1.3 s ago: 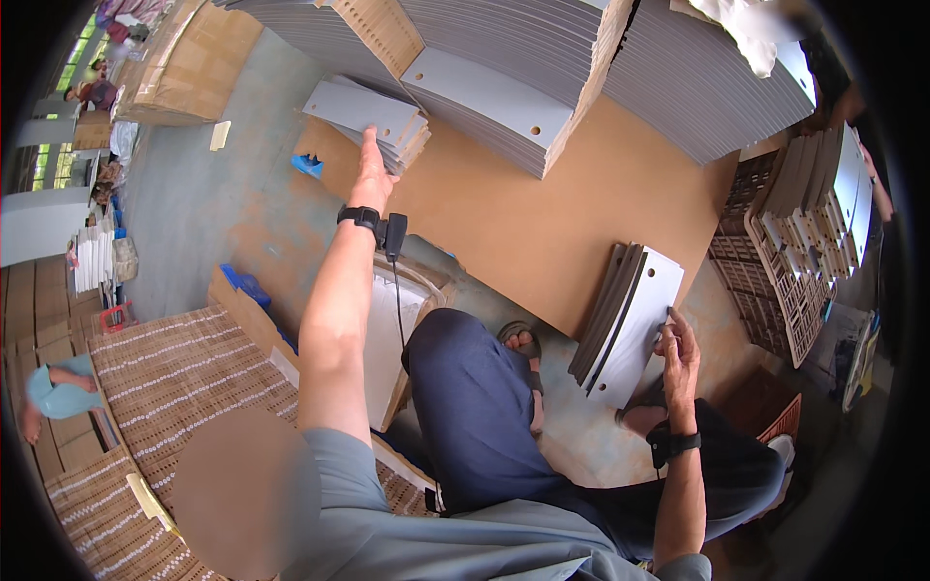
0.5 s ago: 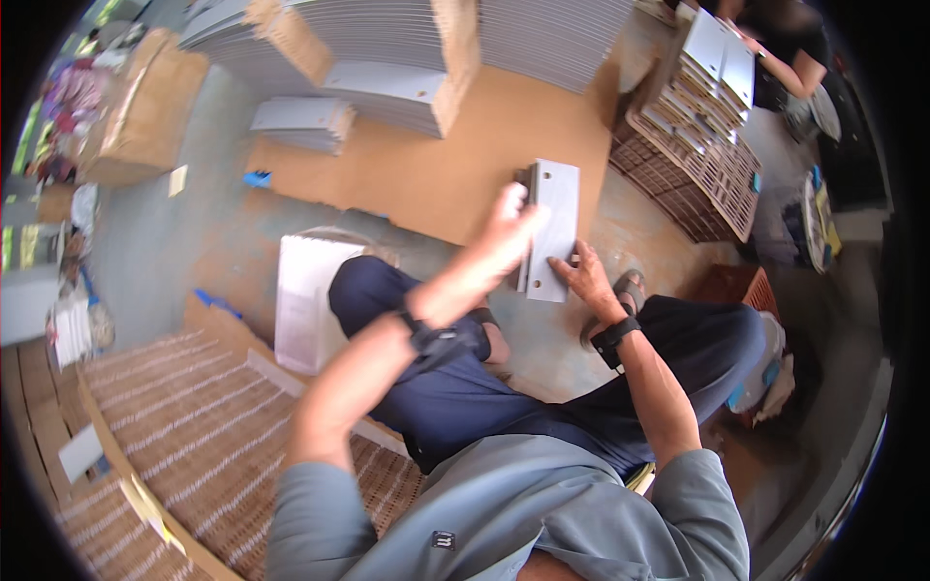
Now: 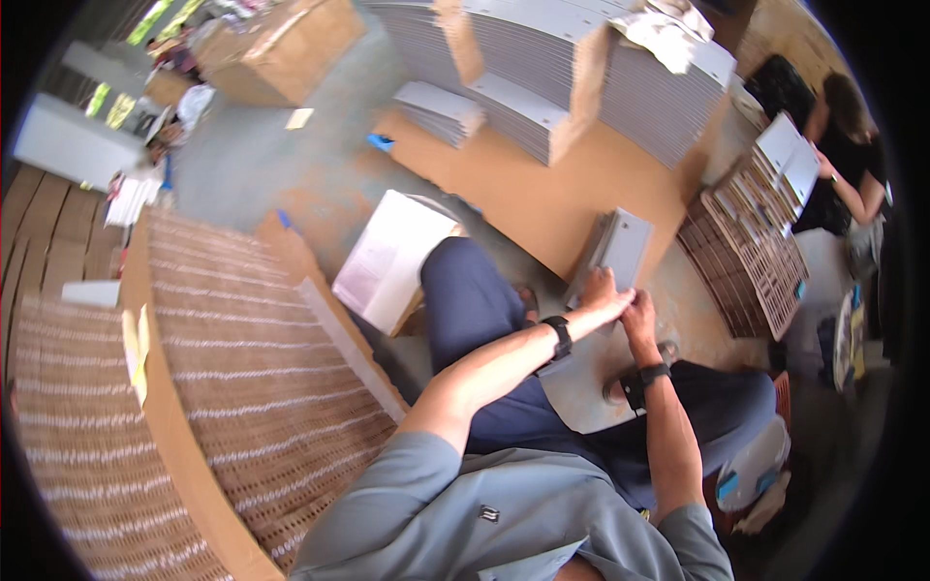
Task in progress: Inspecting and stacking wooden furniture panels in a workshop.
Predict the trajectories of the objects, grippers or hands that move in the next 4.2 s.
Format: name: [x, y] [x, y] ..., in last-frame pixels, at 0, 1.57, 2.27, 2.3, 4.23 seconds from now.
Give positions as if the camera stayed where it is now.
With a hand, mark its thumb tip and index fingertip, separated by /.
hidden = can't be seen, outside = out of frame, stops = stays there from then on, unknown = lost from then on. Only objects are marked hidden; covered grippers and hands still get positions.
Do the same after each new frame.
grey wooden panel: [622, 259] [758, 306] [561, 194] [548, 187] [455, 95]
grey wooden panel: hidden [629, 274] [640, 276] [639, 276] [705, 278]
left hand: [631, 290]/[608, 277] [628, 289]/[620, 268] [551, 189]/[559, 195] [539, 178]/[545, 185] [703, 274]/[695, 264]
right hand: [625, 300]/[631, 294] [732, 320]/[763, 331] [654, 269]/[654, 260] [654, 275]/[663, 263] [707, 314]/[698, 315]

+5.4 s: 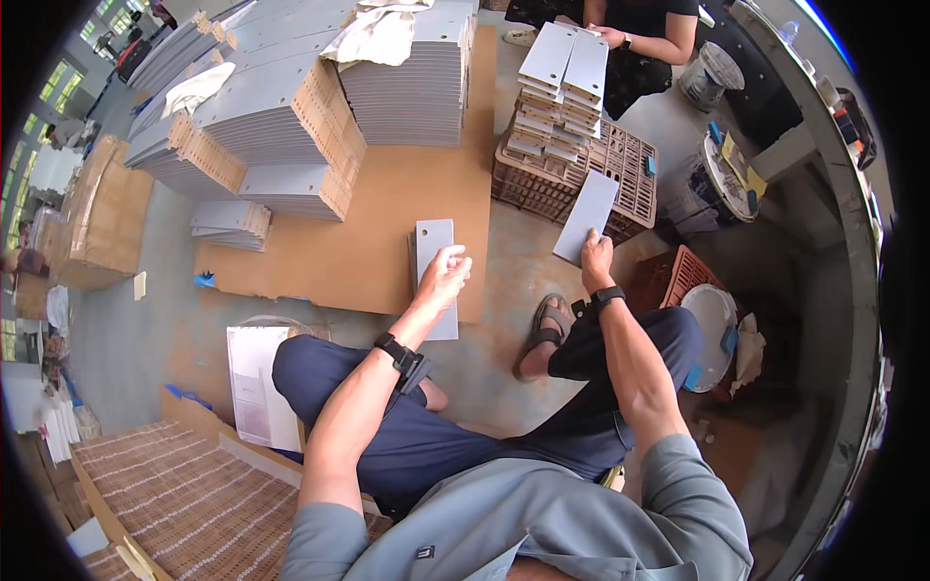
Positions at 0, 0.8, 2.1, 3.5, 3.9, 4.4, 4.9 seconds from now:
grey wooden panel: [586, 218] [286, 237] [229, 214] stops
grey wooden panel: [434, 261] [434, 261] [430, 265] [497, 262] [544, 226] [479, 242] [474, 233]
grey wooden panel: hidden hidden hidden [436, 267] [433, 263] [407, 265] [488, 264]
left hand: [470, 261]/[464, 251] [270, 242]/[273, 249] [461, 287]/[413, 270] [454, 317]/[410, 287] [428, 298]/[447, 288] [394, 302]/[425, 282] [477, 304]/[493, 287]
right hand: [592, 230]/[592, 243] [460, 272]/[463, 256] [453, 313]/[459, 301] [500, 310]/[531, 270] [521, 265]/[561, 246] [478, 283]/[510, 248] [478, 286]/[508, 266]

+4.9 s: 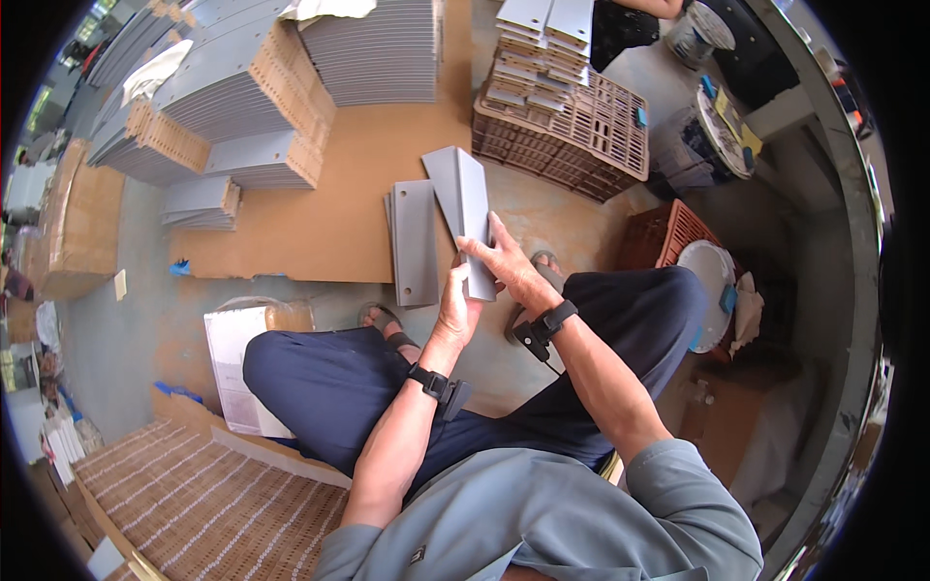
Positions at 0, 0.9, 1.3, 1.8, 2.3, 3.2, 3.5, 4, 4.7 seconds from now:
grey wooden panel: [474, 221] [563, 176] [459, 200] [461, 205] [461, 205] hidden hidden hidden hidden
grey wooden panel: [416, 243] [423, 222] [415, 231] [517, 202] [580, 170] [459, 209] [459, 209] [459, 209] hidden
grey wooden panel: hidden hidden hidden [413, 243] [417, 232] [489, 206] [586, 153] [555, 176] [457, 209]
grey wooden panel: hidden hidden hidden hidden hidden [415, 245] [415, 245] [417, 236] [387, 234]
left hand: [463, 264]/[480, 245] [443, 267]/[414, 248] [437, 281]/[394, 256] [497, 268]/[487, 250] [440, 272]/[410, 254] [484, 265]/[482, 250] [482, 276]/[471, 263] [432, 278]/[395, 264] [421, 271]/[393, 268]
right hand: [464, 245]/[495, 223] [543, 204]/[580, 174] [454, 227]/[485, 188] [500, 230]/[532, 197] [558, 198]/[593, 171] [483, 230]/[509, 199] [558, 184]/[606, 159] [539, 202]/[576, 170] [449, 245]/[464, 211]

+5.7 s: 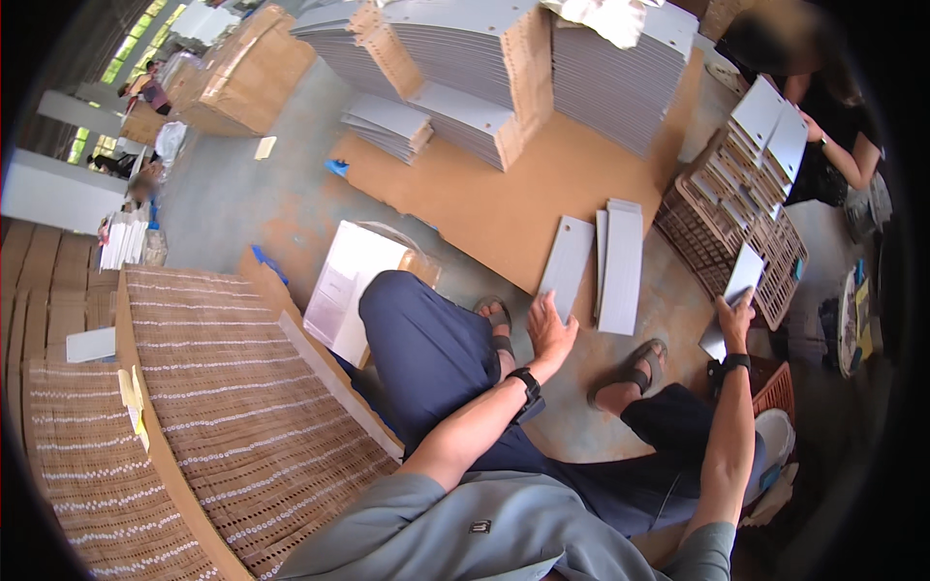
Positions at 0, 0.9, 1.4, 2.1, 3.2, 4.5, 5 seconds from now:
grey wooden panel: [735, 295] [639, 260] [639, 260] [639, 260] hidden hidden hidden
grey wooden panel: [564, 270] [604, 265] [713, 273] [700, 264] [606, 257] [364, 106] [365, 98]
left hand: [570, 317]/[547, 290] [590, 316]/[590, 303] [621, 334]/[621, 325] [580, 304]/[571, 294] [596, 257]/[572, 248] [364, 103]/[373, 111] [407, 129]/[406, 143]
right hand: [720, 296]/[754, 286] [605, 289]/[617, 270] [690, 280]/[730, 280] [674, 278]/[716, 266] [591, 294]/[600, 268] [544, 338]/[570, 287] [544, 240]/[557, 231]

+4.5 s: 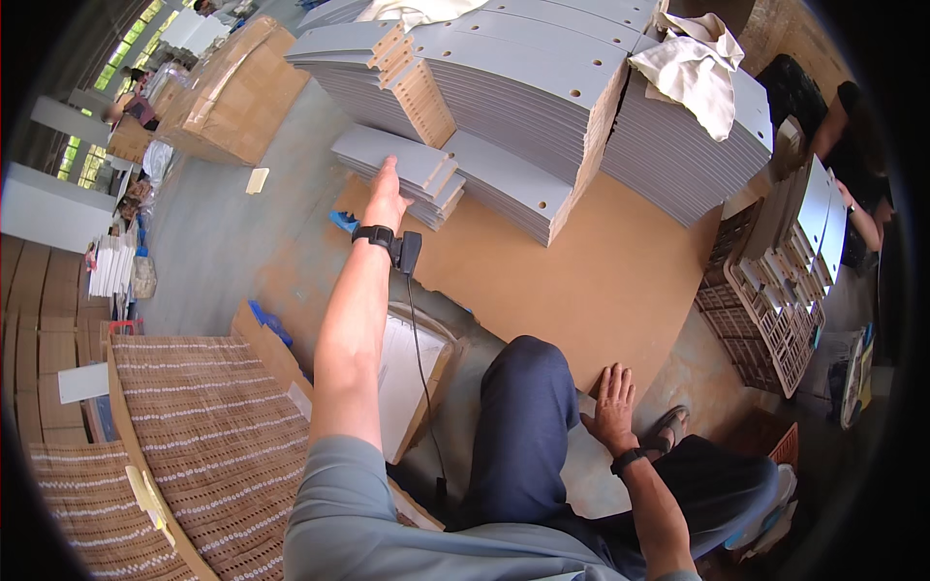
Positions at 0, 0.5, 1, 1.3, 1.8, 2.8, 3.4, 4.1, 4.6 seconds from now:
bundle of grey wooden panels: [506, 176] [506, 176] [515, 179] [511, 180] [541, 233] [754, 418] [695, 352] [730, 355] [637, 426]
left hand: [390, 154]/[399, 161] [449, 198]/[441, 205] [520, 181]/[522, 205] [529, 188]/[535, 201] [546, 245]/[548, 261] [716, 393]/[704, 297] [662, 369]/[666, 299] [690, 356]/[689, 269] [563, 422]/[543, 363]
right hand: [582, 419]/[612, 371] [598, 336]/[606, 318] [589, 208]/[568, 220] [588, 212]/[561, 224] [609, 246]/[581, 256] [709, 402]/[744, 315] [652, 361]/[690, 314] [681, 346]/[722, 296] [643, 373]/[607, 345]

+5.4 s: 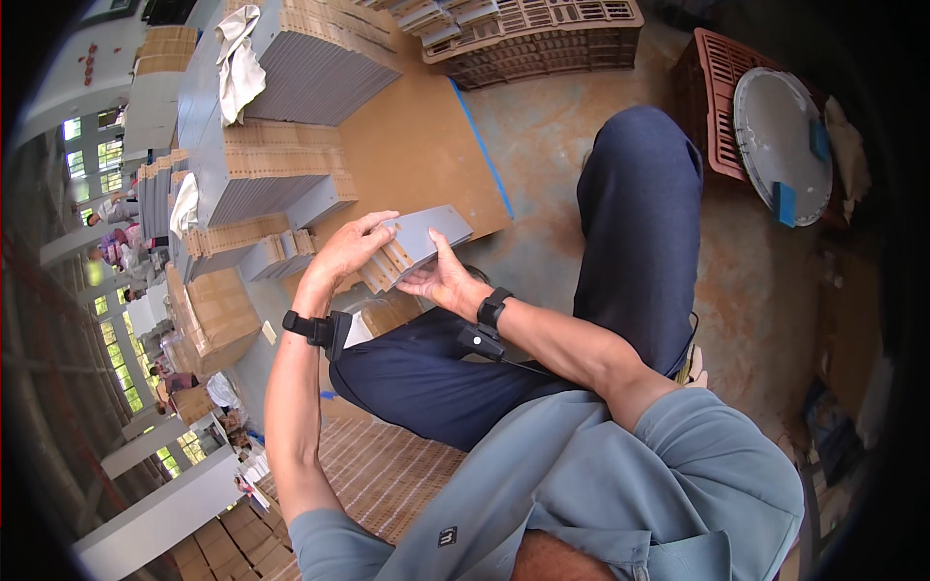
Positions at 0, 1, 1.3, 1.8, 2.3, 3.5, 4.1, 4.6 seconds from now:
bundle of grey wooden panels: [416, 244] [422, 251] [434, 237] [408, 232] [295, 248] [279, 250] [267, 290] [272, 267]
white cloth rag: [238, 61] [238, 61] [238, 61] [238, 61] [238, 61] [247, 73] [406, 232] [604, 113]
left hand: [389, 233]/[392, 220] [409, 278]/[418, 276] [435, 262]/[445, 256] [418, 260]/[428, 243] [310, 280]/[323, 251] [276, 271]/[291, 245] [261, 307]/[275, 284] [267, 287]/[283, 264]
right hand: [428, 228]/[409, 253] [418, 281]/[427, 265] [442, 268]/[445, 244] [427, 263]/[427, 227] [271, 126]/[282, 90] [214, 44]/[209, 33] [401, 251]/[382, 243] [581, 105]/[588, 102]

